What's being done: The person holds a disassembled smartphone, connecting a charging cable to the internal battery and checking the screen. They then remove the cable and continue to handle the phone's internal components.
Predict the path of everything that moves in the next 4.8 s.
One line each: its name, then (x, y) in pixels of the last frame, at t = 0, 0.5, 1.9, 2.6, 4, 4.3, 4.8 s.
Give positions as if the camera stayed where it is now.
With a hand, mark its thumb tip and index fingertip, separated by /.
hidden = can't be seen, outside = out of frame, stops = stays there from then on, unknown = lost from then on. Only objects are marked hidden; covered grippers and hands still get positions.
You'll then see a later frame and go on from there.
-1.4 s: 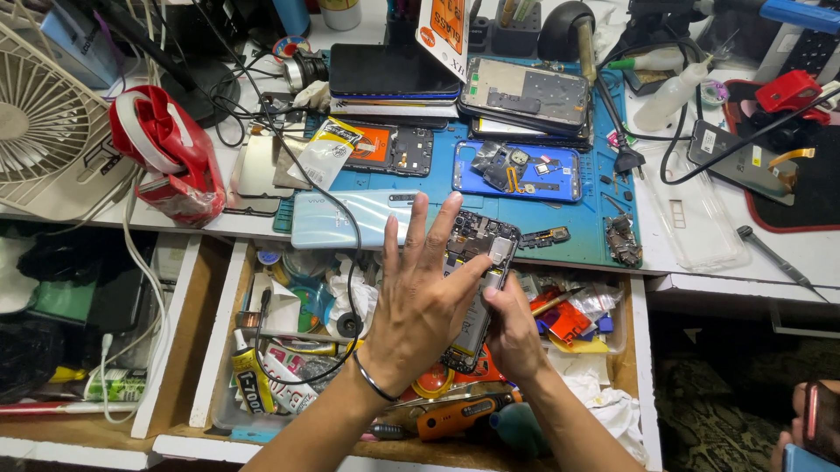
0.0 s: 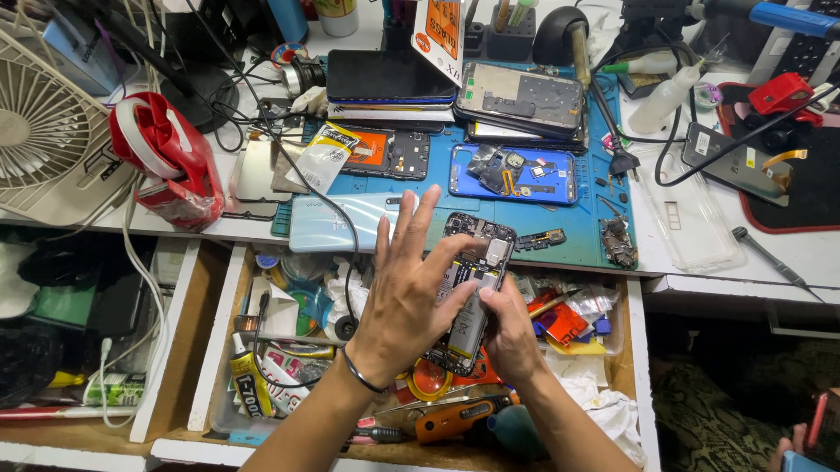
disassembled smartphone with exposed battery: (467, 294) (455, 304) (450, 312) (452, 312) (493, 261) stops
left hand: (472, 283)/(472, 243) (472, 267)/(439, 199) (461, 275)/(444, 197) (469, 277)/(425, 188) (464, 281)/(467, 264) (462, 277)/(467, 261) (457, 276)/(463, 268)
right hand: (487, 287)/(468, 278) (481, 297)/(461, 277) (473, 301)/(455, 288) (475, 299)/(455, 293) (512, 256)/(502, 237) (517, 241)/(507, 232) (515, 257)/(499, 241)

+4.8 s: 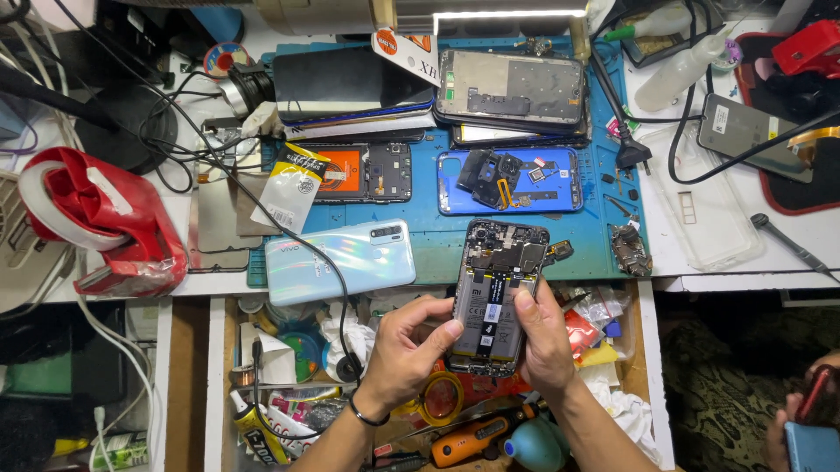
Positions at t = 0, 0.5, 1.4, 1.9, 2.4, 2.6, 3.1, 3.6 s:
disassembled smartphone with exposed battery: (496, 298) (521, 300) (591, 298) (590, 303) (524, 308) (499, 318) (596, 295) (564, 295)
left hand: (459, 327)/(464, 310) (437, 325)/(438, 281) (408, 322)/(402, 272) (412, 317)/(407, 269) (505, 384)/(465, 316) (484, 376)/(454, 311) (504, 299)/(485, 207) (486, 206)/(478, 161)
right hand: (520, 296)/(499, 268) (539, 296)/(533, 281) (634, 310)/(606, 314) (627, 307)/(600, 316) (544, 330)/(519, 321) (513, 355)/(484, 320) (643, 291)/(595, 281) (614, 285)/(566, 290)

